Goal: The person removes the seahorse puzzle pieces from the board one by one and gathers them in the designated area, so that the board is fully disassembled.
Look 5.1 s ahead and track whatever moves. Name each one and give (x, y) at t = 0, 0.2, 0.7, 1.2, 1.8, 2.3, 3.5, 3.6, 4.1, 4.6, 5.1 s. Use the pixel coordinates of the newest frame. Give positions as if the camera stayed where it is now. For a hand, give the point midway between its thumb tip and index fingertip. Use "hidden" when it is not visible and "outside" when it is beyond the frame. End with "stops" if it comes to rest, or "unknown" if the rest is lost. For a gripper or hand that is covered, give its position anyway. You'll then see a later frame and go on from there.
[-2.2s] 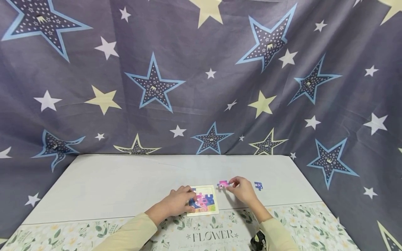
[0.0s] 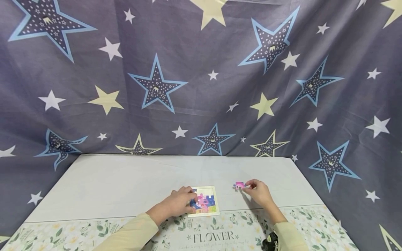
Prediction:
pink puzzle piece with seahorse eye: (239, 185) (240, 185) (243, 185) (245, 185) (248, 186) stops
right hand: (241, 186) (242, 186) (244, 186) (246, 187) stops

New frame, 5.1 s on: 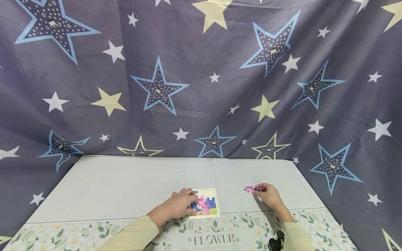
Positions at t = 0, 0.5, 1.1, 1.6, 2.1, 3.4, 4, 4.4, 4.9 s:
right hand: (250, 190) (244, 189) (231, 186) (217, 188) (205, 191) (194, 197) stops

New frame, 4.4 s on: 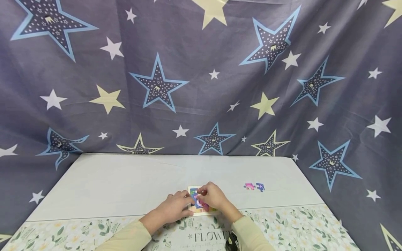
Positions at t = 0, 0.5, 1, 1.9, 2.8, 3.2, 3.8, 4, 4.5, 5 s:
blue and green corner puzzle piece: (193, 191) (194, 191) (193, 191) (194, 191) (194, 190) (196, 189) (200, 189) (201, 188) (206, 188) (213, 187)
right hand: (194, 194) (194, 195) (194, 195) (193, 194) (194, 192) (196, 191) (200, 190) (201, 190) (206, 189) (213, 188)

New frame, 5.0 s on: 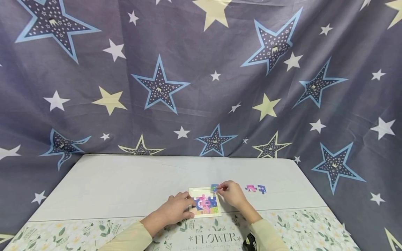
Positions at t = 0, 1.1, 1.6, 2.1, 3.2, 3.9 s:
blue and green corner puzzle piece: (214, 188) (228, 187) (233, 187) (236, 187) stops
right hand: (214, 190) (227, 188) (232, 188) (235, 188) stops

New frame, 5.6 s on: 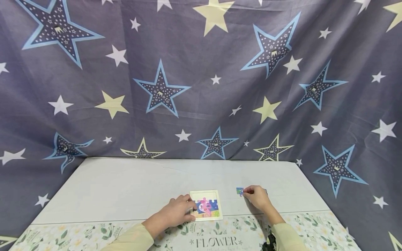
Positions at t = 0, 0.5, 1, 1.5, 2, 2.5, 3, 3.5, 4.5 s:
right hand: (239, 192) (240, 192) (240, 192) (240, 192) (241, 193) (236, 195) (226, 198) (218, 200) (211, 202)

